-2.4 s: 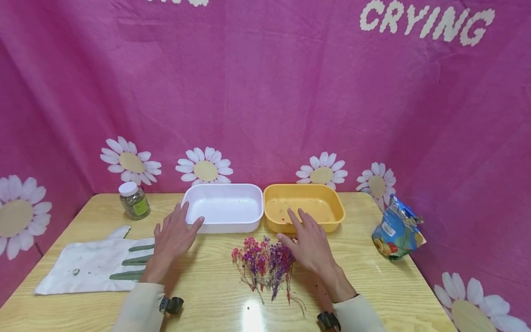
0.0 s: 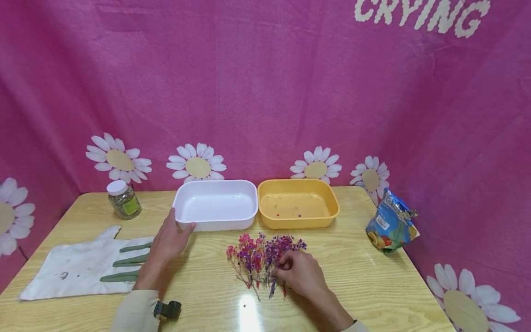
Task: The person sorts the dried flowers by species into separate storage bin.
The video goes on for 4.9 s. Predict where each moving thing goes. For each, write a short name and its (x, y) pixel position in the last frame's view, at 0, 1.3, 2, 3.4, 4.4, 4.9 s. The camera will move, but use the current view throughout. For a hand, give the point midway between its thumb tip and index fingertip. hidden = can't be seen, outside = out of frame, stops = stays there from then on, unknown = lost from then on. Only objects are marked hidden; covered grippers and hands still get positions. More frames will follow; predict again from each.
purple dried flower sprig: (281, 250) (286, 244) (295, 234) (298, 232) (276, 205) (256, 190)
right hand: (279, 265) (288, 263) (291, 258) (289, 255) (276, 234) (259, 212)

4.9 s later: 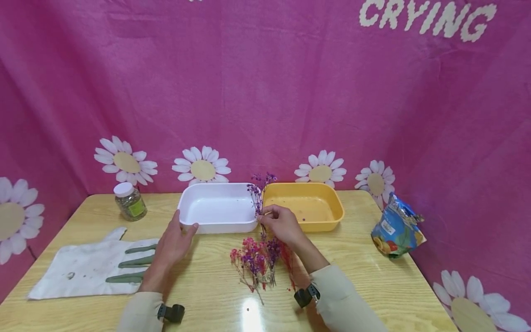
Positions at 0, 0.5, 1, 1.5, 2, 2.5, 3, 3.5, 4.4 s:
purple dried flower sprig: (260, 193) (242, 185) (236, 200) (230, 203) stops
purple dried flower sprig: (272, 253) (272, 253) (272, 253) (272, 253) (272, 253) (272, 253) (273, 251) (274, 249) (275, 238)
right hand: (263, 215) (251, 204) (249, 203) (255, 208) (267, 227) (274, 241) (276, 257) (280, 258) (282, 254)

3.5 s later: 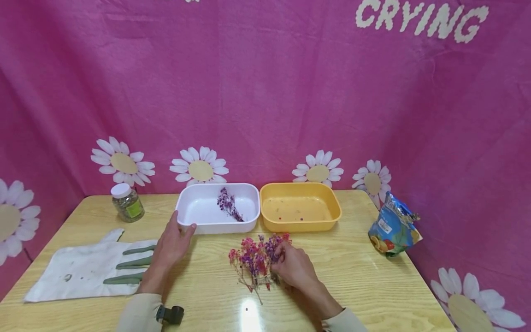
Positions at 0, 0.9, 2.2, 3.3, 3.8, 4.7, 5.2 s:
purple dried flower sprig: (272, 249) (273, 238) (265, 212) (253, 190) (247, 193) (244, 207) (244, 207)
right hand: (278, 258) (280, 254) (271, 225) (261, 202) (255, 202) (261, 205) (264, 215)

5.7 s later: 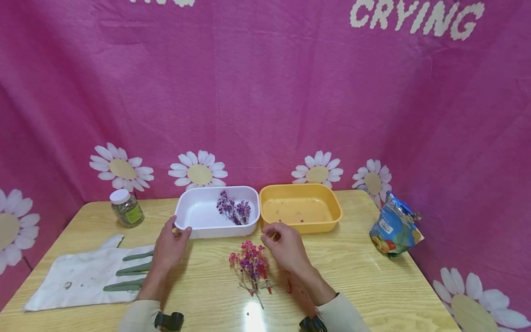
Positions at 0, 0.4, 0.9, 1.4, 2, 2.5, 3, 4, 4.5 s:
small purple dried flower sprig: (247, 265) (247, 265) (247, 265) (248, 265) (254, 258) (257, 246) (257, 244) (248, 212) (244, 208)
right hand: (266, 232) (265, 249) (261, 267) (258, 274) (264, 265) (268, 253) (267, 250) (261, 220) (257, 212)

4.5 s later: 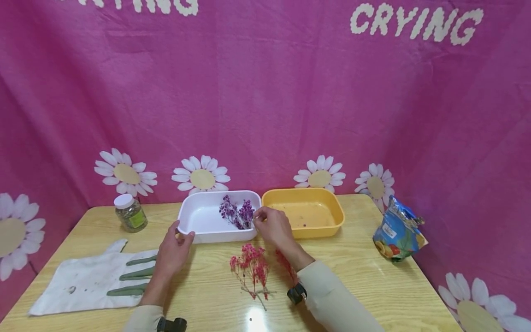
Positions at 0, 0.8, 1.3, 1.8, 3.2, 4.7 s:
left hand: (191, 223) (191, 223) (191, 224) (191, 223) (211, 221) (252, 275)
right hand: (259, 216) (255, 215) (264, 224) (275, 230) (323, 214) (340, 215)

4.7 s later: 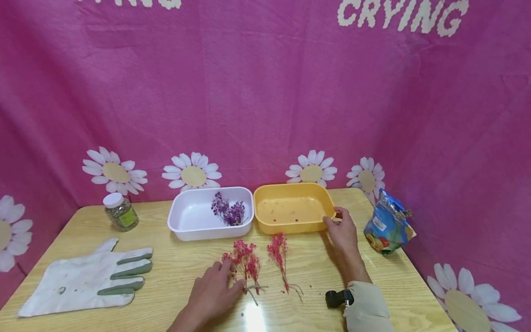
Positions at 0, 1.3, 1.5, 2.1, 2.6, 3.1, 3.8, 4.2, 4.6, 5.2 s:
pink dried flower sprig: (239, 254) (243, 254) (244, 253) (243, 252) (246, 231) (258, 213) (267, 197) (268, 191) (277, 207) (273, 207)
left hand: (244, 271) (239, 275) (236, 272) (231, 265) (239, 250) (252, 234) (264, 216) (266, 208) (274, 210) (268, 223)

